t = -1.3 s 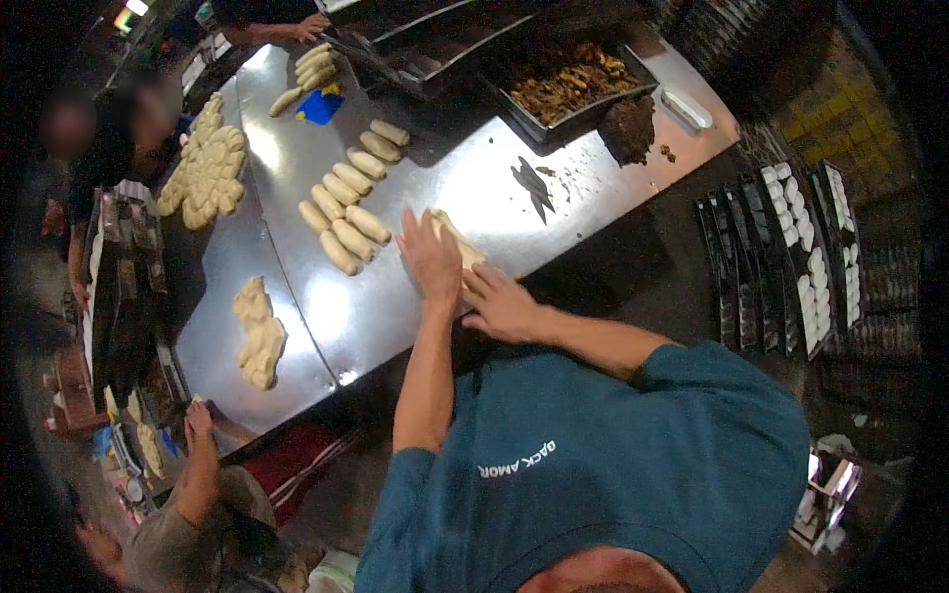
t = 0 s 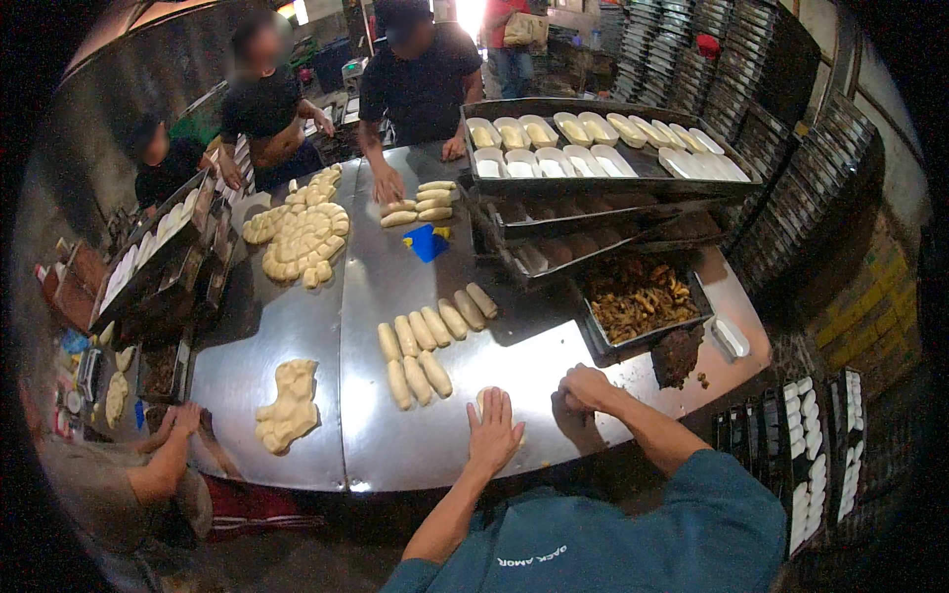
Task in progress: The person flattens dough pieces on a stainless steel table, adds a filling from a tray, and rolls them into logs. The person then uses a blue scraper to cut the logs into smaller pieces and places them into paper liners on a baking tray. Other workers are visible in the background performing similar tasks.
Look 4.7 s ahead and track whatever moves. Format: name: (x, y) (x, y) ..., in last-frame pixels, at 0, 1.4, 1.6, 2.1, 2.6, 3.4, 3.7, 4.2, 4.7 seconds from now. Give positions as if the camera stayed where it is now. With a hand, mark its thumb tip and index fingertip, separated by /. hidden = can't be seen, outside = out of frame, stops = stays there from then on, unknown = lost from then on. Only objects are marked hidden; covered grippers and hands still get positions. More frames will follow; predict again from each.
pale dough piece: (486, 400) (502, 422) (498, 418) (494, 417) (495, 423) (501, 430) (502, 429) (499, 422) (504, 441)
dark chocolate strip: hidden (552, 377) (518, 380) (503, 393) (487, 405) hidden hidden hidden hidden
left hand: (522, 424)/(504, 394) (535, 485)/(548, 451) (536, 489)/(543, 451) (534, 500)/(538, 466) (519, 473)/(513, 438) (483, 401)/(477, 385) (488, 397)/(485, 388) (489, 436)/(489, 422) (498, 455)/(503, 441)
right hand: (570, 393)/(569, 388) (557, 372)/(550, 370) (522, 376)/(514, 372) (497, 423)/(491, 403) (648, 310)/(652, 306) (504, 401)/(500, 392) (503, 394)/(496, 380) (514, 431)/(504, 421) (512, 451)/(504, 431)

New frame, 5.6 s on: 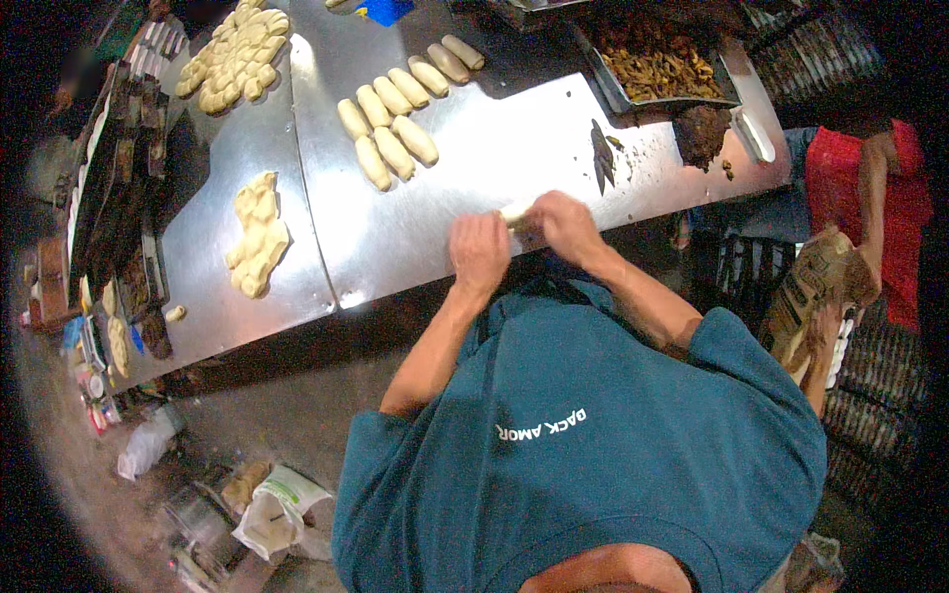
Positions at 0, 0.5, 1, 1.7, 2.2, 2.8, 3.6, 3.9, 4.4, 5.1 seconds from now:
pale dough piece: (517, 215) (526, 211) (504, 216) (490, 146) (444, 121) stops
pale dough piece: hidden hidden hidden hidden hidden hidden (279, 172) (337, 62) (458, 108) (471, 155)
left hand: (504, 231)/(500, 220) (515, 233)/(509, 195) (482, 227)/(480, 214) (411, 298)/(409, 288) (420, 286)/(417, 278) (477, 247)/(483, 256) (284, 193)/(260, 184) (286, 189)/(266, 182) (440, 111)/(438, 97) (460, 140)/(462, 155)
right hand: (546, 218)/(531, 211) (556, 210)/(541, 183) (506, 213)/(498, 186) (477, 141)/(484, 129) (598, 200)/(593, 177) (511, 188)/(501, 174) (274, 165)/(281, 161) (332, 61)/(334, 46) (490, 94)/(491, 63) (483, 117)/(455, 139)

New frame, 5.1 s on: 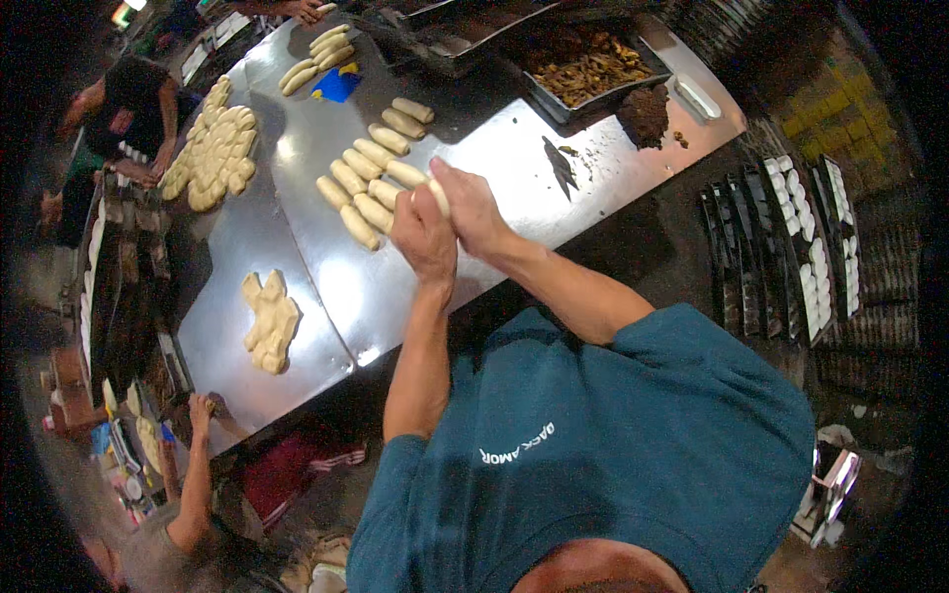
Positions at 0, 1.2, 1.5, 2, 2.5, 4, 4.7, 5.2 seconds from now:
pale dough piece: (437, 197) (479, 214) (475, 225) (479, 219) (479, 230) (476, 224) (483, 226) (492, 223)
dark chocolate strip: hidden hidden hidden (543, 134) (461, 202) (461, 211) hidden hidden
left hand: (423, 186)/(430, 199) (505, 247)/(486, 220) (499, 258)/(481, 230) (519, 258)/(490, 228) (551, 278)/(537, 247) (518, 260)/(497, 229) (433, 199)/(430, 196) (436, 172)/(442, 165)
right hand: (438, 161)/(421, 187) (557, 157)/(549, 151) (562, 161)/(552, 162) (545, 139)/(544, 145) (492, 232)/(470, 195) (613, 55)/(624, 53) (478, 199)/(460, 190) (472, 178)/(466, 169)

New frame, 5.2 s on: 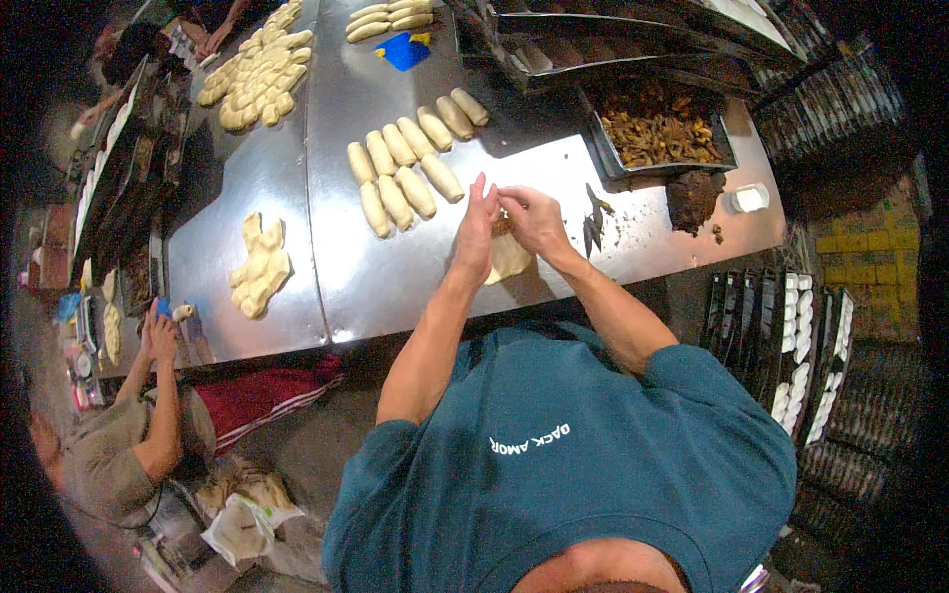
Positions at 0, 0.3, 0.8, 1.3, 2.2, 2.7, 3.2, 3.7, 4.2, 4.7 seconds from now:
pale dough piece: (507, 252) (493, 254) (499, 250) (500, 253) (499, 249) (505, 264) (494, 277) (485, 277) (490, 179) (472, 164)
left hand: (470, 185)/(480, 175) (465, 215)/(462, 206) (481, 224)/(477, 211) (490, 232)/(481, 214) (500, 293)/(502, 273) (504, 305)/(506, 288) (504, 320)/(511, 300) (465, 291)/(463, 275) (429, 300)/(430, 290) (333, 314)/(336, 305)
right hand: (504, 200)/(502, 189) (502, 231)/(493, 218) (498, 221)/(479, 192) (503, 230)/(484, 204) (517, 281)/(509, 260) (524, 292)/(517, 269) (498, 256)/(494, 242) (485, 269)/(482, 242) (480, 182)/(493, 162) (305, 215)/(312, 198)

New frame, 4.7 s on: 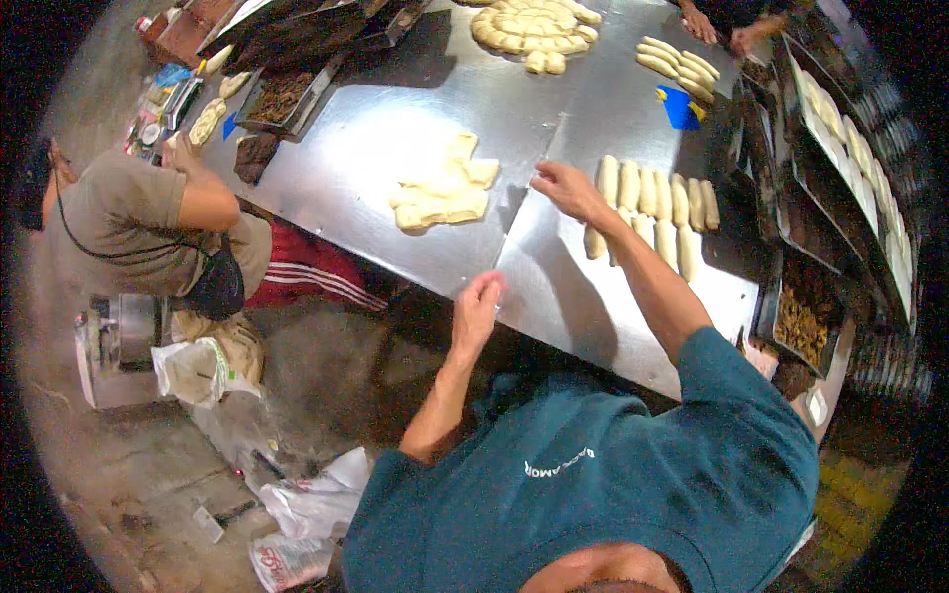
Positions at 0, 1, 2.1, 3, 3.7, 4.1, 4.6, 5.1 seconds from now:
pale dough piece: hidden (637, 297) (744, 318) (667, 320) (669, 325) (668, 327) (663, 324) (644, 328)
dark chocolate strip: hidden hidden hidden (743, 341) (705, 316) (686, 303) stops
left hand: (494, 285)/(498, 277) (636, 273)/(645, 278) (675, 295)/(677, 289) (644, 363)/(663, 332) (642, 397)/(674, 373) (644, 405)/(673, 384) (643, 403)/(671, 374) (620, 408)/(658, 385)
right hand: (532, 181)/(540, 169) (655, 307)/(648, 291) (787, 304)/(762, 307) (721, 366)/(722, 356) (704, 319)/(703, 312) (685, 327)/(690, 308) (674, 349)/(678, 325) (807, 321)/(809, 321)

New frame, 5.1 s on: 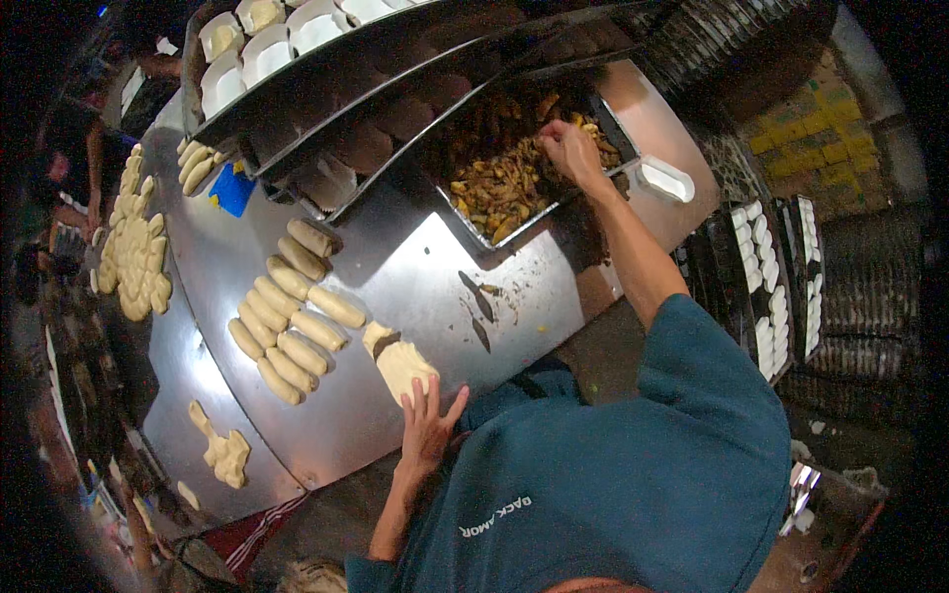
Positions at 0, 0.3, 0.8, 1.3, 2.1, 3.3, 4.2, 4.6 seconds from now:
yellow-brown filling slice: hidden hidden (421, 267) (390, 329) (388, 333) (394, 350) stops
left hand: (463, 430)/(464, 388) (469, 432)/(465, 390) (491, 414)/(468, 372) (374, 346)/(364, 331) (387, 347)/(373, 320) (389, 361)/(384, 355) (364, 344)/(363, 333) (378, 337)/(375, 324)
right hand: (544, 139)/(549, 131) (518, 131)/(528, 126) (439, 273)/(429, 266) (407, 328)/(389, 306) (399, 337)/(394, 319) (405, 350)/(400, 346) (626, 367)/(626, 354) (394, 351)/(384, 339)

